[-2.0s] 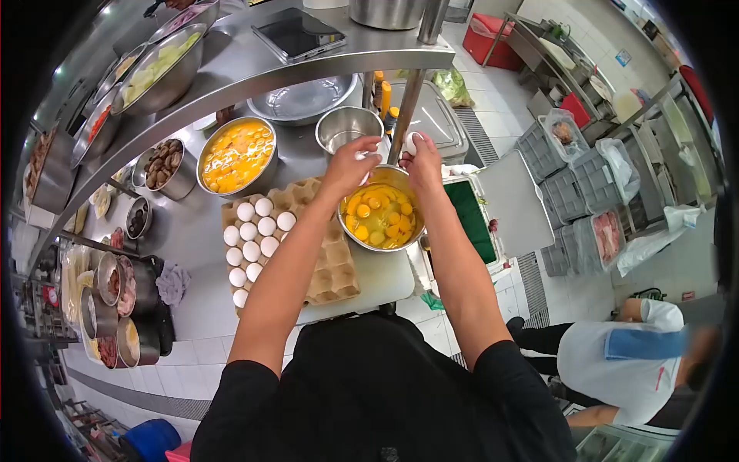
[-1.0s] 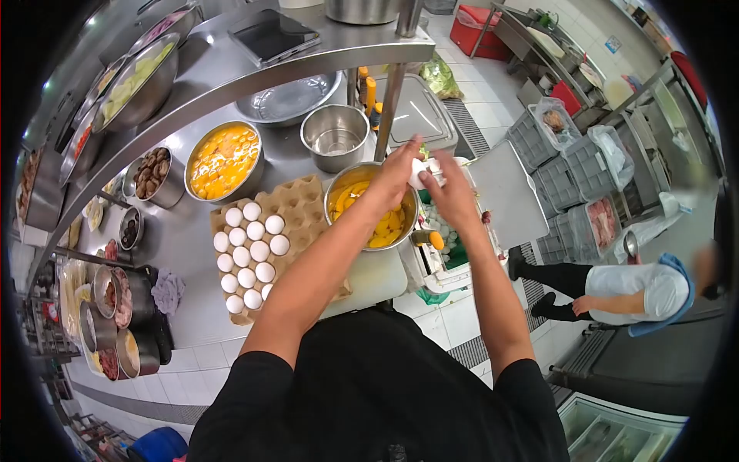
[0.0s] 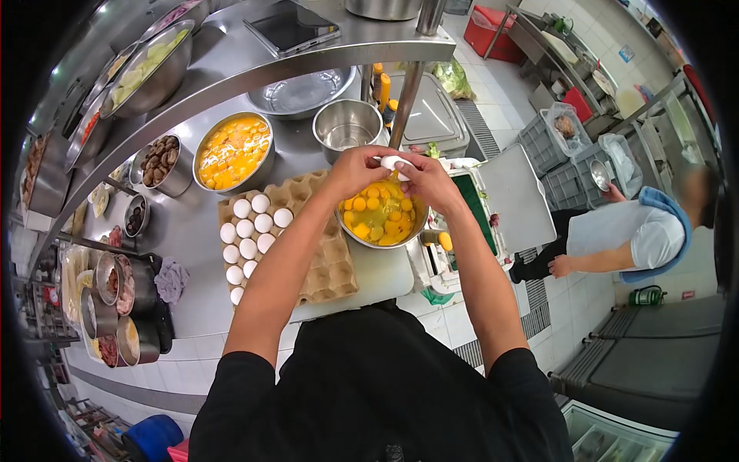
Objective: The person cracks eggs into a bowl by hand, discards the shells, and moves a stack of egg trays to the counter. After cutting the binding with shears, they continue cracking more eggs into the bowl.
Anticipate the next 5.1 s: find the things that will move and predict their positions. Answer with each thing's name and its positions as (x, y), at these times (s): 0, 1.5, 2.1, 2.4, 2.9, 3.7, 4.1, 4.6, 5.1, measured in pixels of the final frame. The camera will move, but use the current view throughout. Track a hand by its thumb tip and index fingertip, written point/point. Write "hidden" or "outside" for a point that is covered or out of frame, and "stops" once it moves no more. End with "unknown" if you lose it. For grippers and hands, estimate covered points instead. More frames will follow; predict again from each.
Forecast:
white egg: (283, 217) (429, 132) (386, 168) (405, 165) hidden hidden hidden hidden hidden
white egg: (241, 208) (331, 169) (364, 170) (380, 167) (450, 143) (387, 168) (448, 182) hidden hidden
white egg: (237, 296) (237, 296) (237, 296) (237, 296) (237, 296) (237, 296) (237, 296) (236, 297) (268, 258)
white egg: (229, 232) (229, 232) (229, 232) (229, 232) (229, 232) (229, 232) (227, 232) (225, 231) (194, 226)
left hand: (387, 173)/(395, 155) (339, 150)/(344, 143) (374, 178)/(381, 161) (385, 176)/(392, 158) (411, 137)/(420, 139) (373, 178)/(383, 159) (250, 175)/(243, 152) (229, 232)/(218, 223) (185, 216)/(193, 210)
right hand: (399, 161)/(392, 157) (435, 124)/(434, 121) (382, 170)/(379, 165) (397, 171)/(403, 157) (444, 140)/(452, 134) (388, 173)/(386, 167) (473, 155)/(475, 147) (239, 302)/(235, 291) (267, 270)/(258, 248)

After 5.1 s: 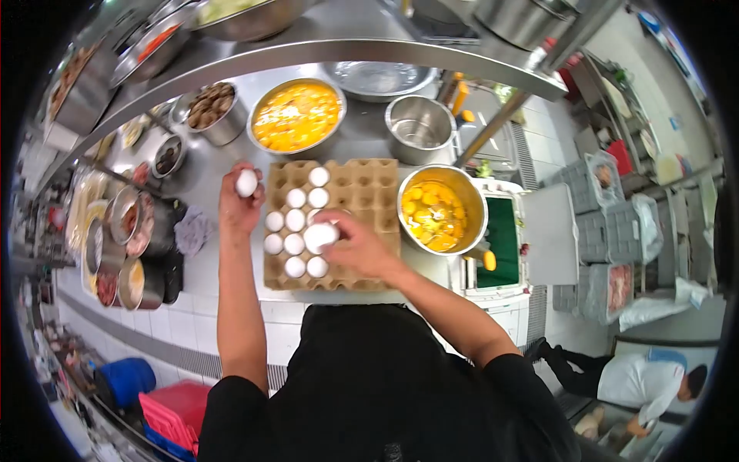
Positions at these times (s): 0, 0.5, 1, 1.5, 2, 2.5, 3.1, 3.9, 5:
white egg: (321, 236) (487, 152) (461, 181) (513, 189) hidden hidden hidden hidden hidden
white egg: (246, 182) (426, 171) (446, 179) (501, 190) (489, 153) (472, 183) hidden hidden hidden
white egg: (341, 218) (341, 218) (341, 218) (341, 218) (341, 218) (341, 218) (341, 218) (503, 165) (531, 224)
white egg: (296, 198) (296, 198) (296, 198) (296, 198) (296, 198) (296, 198) (296, 198) (331, 163) (449, 153)
left hand: (239, 170)/(248, 166) (446, 161)/(448, 150) (452, 188)/(468, 171) (514, 172)/(510, 165) (468, 166)/(466, 151) (449, 180)/(459, 170) (303, 171)/(300, 159) (333, 146)/(338, 141) (491, 153)/(496, 164)
right hand: (323, 249)/(317, 224) (494, 146)/(492, 141) (467, 182)/(460, 173) (508, 203)/(522, 184) (498, 146)/(492, 139) (468, 182)/(467, 173) (434, 227)/(437, 216) (507, 156)/(507, 156) (487, 193)/(508, 169)

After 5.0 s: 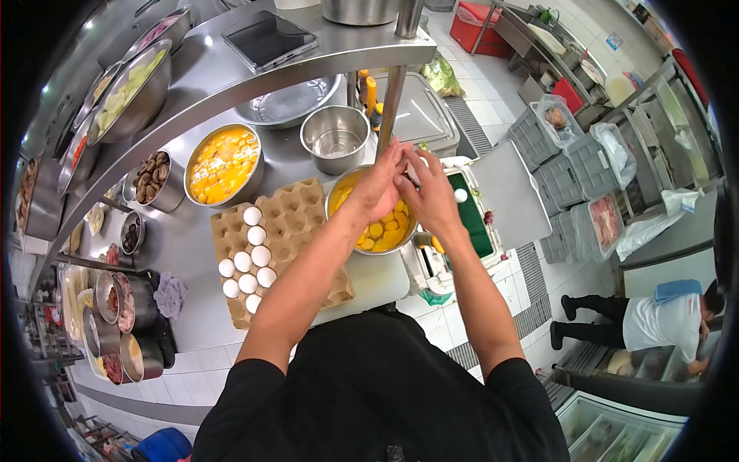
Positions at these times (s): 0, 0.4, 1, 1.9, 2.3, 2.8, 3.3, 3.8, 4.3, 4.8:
white egg: (360, 153) (396, 141) (383, 177) hidden hidden hidden hidden hidden hidden hidden
white egg: hidden hidden hidden (268, 300) (307, 245) (402, 139) (372, 179) (436, 158) hidden hidden
white egg: (226, 268) (226, 268) (226, 268) (224, 269) (195, 258) (344, 168) (352, 183) (419, 168) (432, 139) (378, 170)
left hand: (389, 140)/(408, 147) (373, 149)/(370, 134) (361, 180)/(371, 167) (228, 272)/(217, 267) (185, 255)/(187, 243) (357, 153)/(358, 142) (362, 189)/(370, 169) (434, 171)/(437, 139) (366, 140)/(380, 143) (376, 180)/(381, 160)
right hand: (400, 180)/(415, 149) (400, 129)/(399, 126) (376, 180)/(379, 170) (277, 309)/(266, 292) (309, 256)/(306, 233) (405, 132)/(401, 128) (373, 179)/(367, 173) (432, 160)/(436, 145) (424, 129)/(430, 123) (387, 158)/(378, 159)

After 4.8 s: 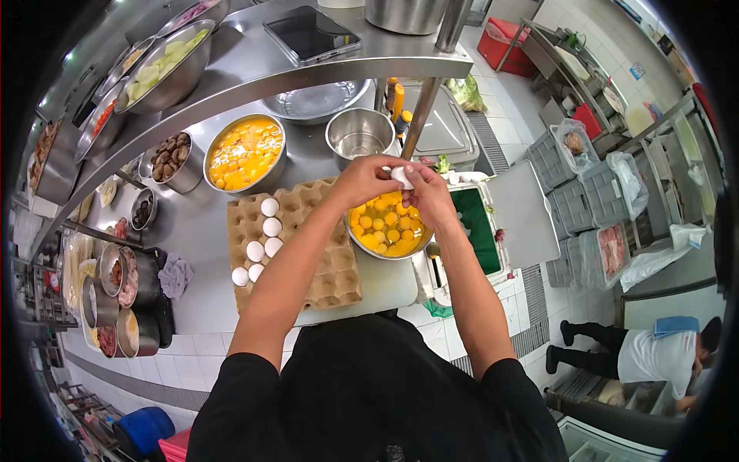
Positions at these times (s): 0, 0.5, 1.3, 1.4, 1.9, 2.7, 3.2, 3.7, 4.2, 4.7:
white egg: (402, 177) (445, 181) hidden hidden hidden hidden hidden hidden hidden hidden
white egg: (260, 294) (260, 294) (253, 299) (274, 267) (426, 144) (414, 181) hidden hidden hidden hidden
white egg: (240, 276) (240, 276) (211, 279) (204, 274) (363, 178) (391, 187) (463, 150) (411, 175) (399, 183) (399, 183)
left hand: (399, 186)/(405, 167) (380, 196)/(386, 162) (203, 277)/(200, 267) (192, 264)/(197, 257) (379, 168)/(379, 149) (401, 193)/(412, 171) (405, 148)/(412, 150) (404, 181)/(409, 160) (392, 192)/(398, 172) (391, 192)/(396, 172)
right hand: (412, 165)/(402, 166) (453, 177)/(450, 167) (260, 310)/(253, 291) (276, 281)/(274, 258) (433, 135)/(428, 133) (406, 188)/(411, 174) (461, 149)/(466, 139) (415, 169)/(406, 164) (399, 182)/(392, 175) (397, 182)/(392, 176)

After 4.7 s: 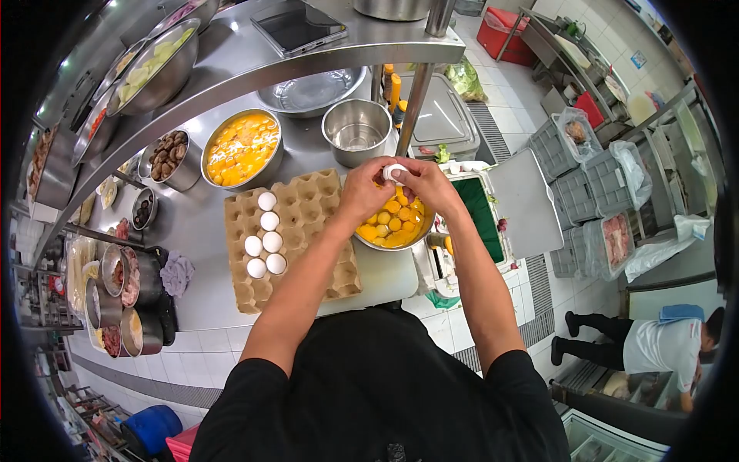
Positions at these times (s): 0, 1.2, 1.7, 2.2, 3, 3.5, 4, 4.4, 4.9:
white egg: (276, 263) (276, 263) (290, 247) (423, 134) (402, 167) hidden hidden hidden hidden
white egg: (253, 245) (253, 245) (232, 245) (359, 160) (373, 173) (451, 147) (400, 160) (394, 177) hidden
left hand: (387, 182)/(392, 162) (254, 224)/(248, 212) (230, 242)/(226, 234) (376, 157)/(377, 143) (381, 178)/(392, 157) (410, 145)/(416, 136) (396, 170)/(402, 145) (382, 186)/(391, 161) (255, 270)/(246, 262)
right hand: (393, 172)/(389, 166) (373, 219)/(376, 209) (291, 264)/(282, 242) (431, 127)/(429, 122) (392, 177)/(396, 159) (445, 146)/(451, 137) (409, 152)/(401, 145) (391, 180)/(395, 166) (346, 211)/(349, 198)

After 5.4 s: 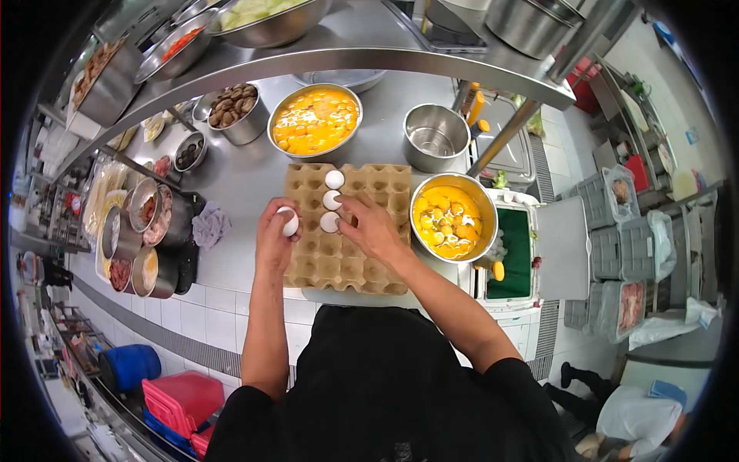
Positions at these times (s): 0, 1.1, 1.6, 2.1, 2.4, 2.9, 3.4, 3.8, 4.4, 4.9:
white egg: (330, 222) (500, 162) (479, 187) (551, 214) hidden hidden hidden hidden hidden hidden
white egg: (288, 222) (449, 180) (453, 185) (518, 195) (524, 186) (490, 179) (501, 196) hidden hidden hidden
white egg: (334, 179) (334, 179) (334, 179) (334, 179) (334, 179) (334, 179) (334, 179) (334, 179) (438, 161) (501, 166)
white egg: (331, 200) (331, 200) (331, 200) (331, 200) (331, 200) (331, 200) (331, 200) (332, 197) (306, 205) (472, 161)
left hand: (291, 211)/(294, 207) (468, 170)/(469, 159) (463, 190)/(472, 178) (530, 200)/(531, 175) (511, 173)/(513, 174) (485, 183)/(489, 159) (488, 216)/(505, 188) (337, 200)/(325, 187) (303, 184)/(311, 180) (488, 172)/(492, 152)
right hand: (340, 228)/(343, 208) (507, 155)/(505, 152) (475, 196)/(482, 181) (545, 213)/(558, 201) (524, 183)/(533, 174) (504, 172)/(495, 164) (496, 194)/(494, 183) (411, 192)/(417, 179) (428, 169)/(442, 153) (521, 161)/(510, 155)

